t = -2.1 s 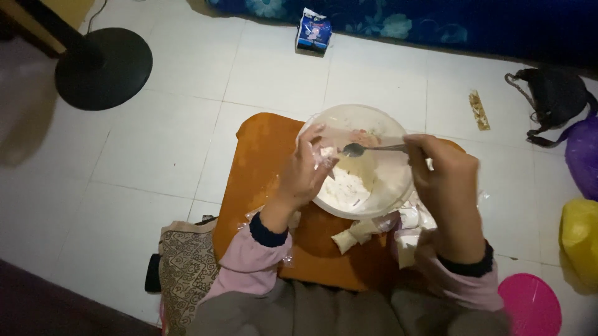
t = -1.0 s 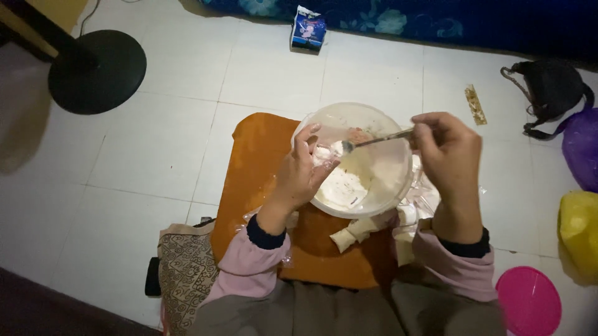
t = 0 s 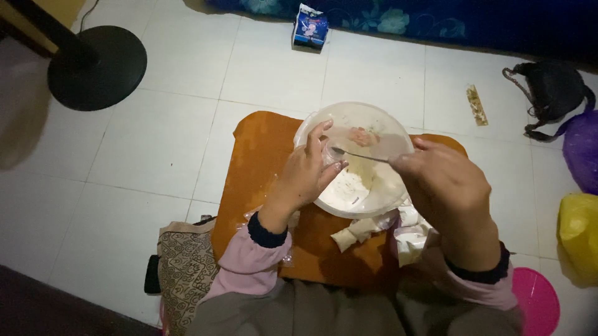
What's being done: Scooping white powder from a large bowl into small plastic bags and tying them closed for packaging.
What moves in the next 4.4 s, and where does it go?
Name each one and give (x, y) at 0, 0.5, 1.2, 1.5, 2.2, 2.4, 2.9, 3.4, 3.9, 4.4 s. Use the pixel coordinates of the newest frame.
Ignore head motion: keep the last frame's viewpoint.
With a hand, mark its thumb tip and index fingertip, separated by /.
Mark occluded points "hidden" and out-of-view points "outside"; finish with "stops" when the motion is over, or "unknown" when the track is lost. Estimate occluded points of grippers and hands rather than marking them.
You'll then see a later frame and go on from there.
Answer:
metal spoon: (368, 158) (396, 144) (363, 155) (348, 180) (382, 132) (401, 122) (375, 146) (411, 137) (373, 160) (357, 184)
left hand: (343, 163)/(325, 123) (341, 167)/(328, 136) (331, 158)/(314, 131) (332, 161)/(316, 133) (337, 158)/(317, 129) (339, 163)/(316, 132) (341, 164)/(317, 130) (334, 159)/(313, 130) (337, 157)/(317, 129) (336, 158)/(319, 130)
right hand: (393, 162)/(396, 165) (443, 154)/(449, 168) (383, 145)/(378, 145) (356, 168)/(351, 165) (428, 116)/(418, 110) (458, 109)/(453, 101) (412, 142)/(415, 141) (472, 138)/(470, 150) (386, 150)/(388, 149) (372, 178)/(373, 177)

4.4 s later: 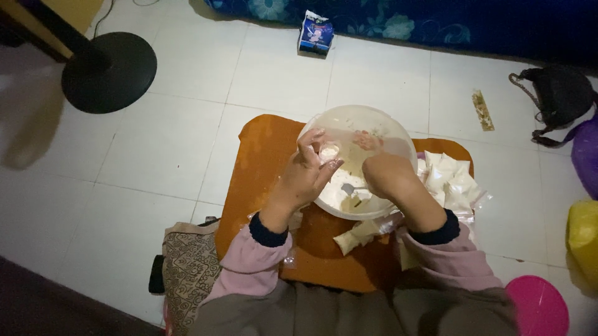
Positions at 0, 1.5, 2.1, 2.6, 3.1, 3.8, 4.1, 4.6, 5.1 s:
small clear plastic bag of white powder: (328, 152) (346, 164) (345, 162) (344, 165) (343, 166) (343, 168) (346, 171) stops
left hand: (339, 161)/(321, 134) (335, 158)/(326, 132) (333, 155)/(320, 142) (333, 156)/(320, 143) (332, 158)/(320, 146) (333, 163)/(321, 152) (337, 166)/(327, 150) (339, 167)/(333, 152) (341, 171)/(335, 165)
right hand: (375, 182)/(377, 180) (359, 162)/(356, 163) (360, 161)/(359, 164) (361, 161)/(358, 165) (358, 166)/(362, 162) (355, 169)/(358, 164) (359, 169)/(364, 167) (356, 169)/(358, 164) (352, 171)/(355, 166)

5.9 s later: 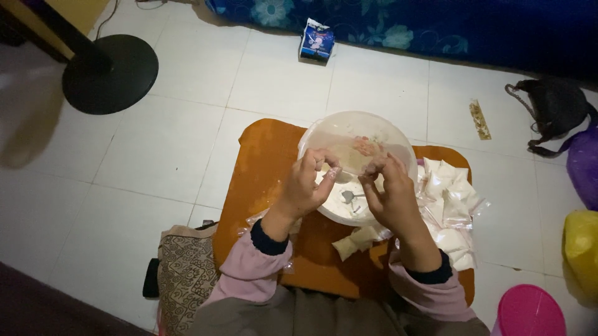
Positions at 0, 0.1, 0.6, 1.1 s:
small clear plastic bag of white powder: (348, 175) (348, 177) (347, 176) (372, 166)
left hand: (334, 170)/(322, 173) (336, 171)/(324, 171) (344, 184)/(334, 151) (350, 188)/(340, 146)
right hand: (363, 175)/(370, 173) (365, 175)/(368, 173) (362, 177)/(370, 171) (388, 168)/(384, 170)

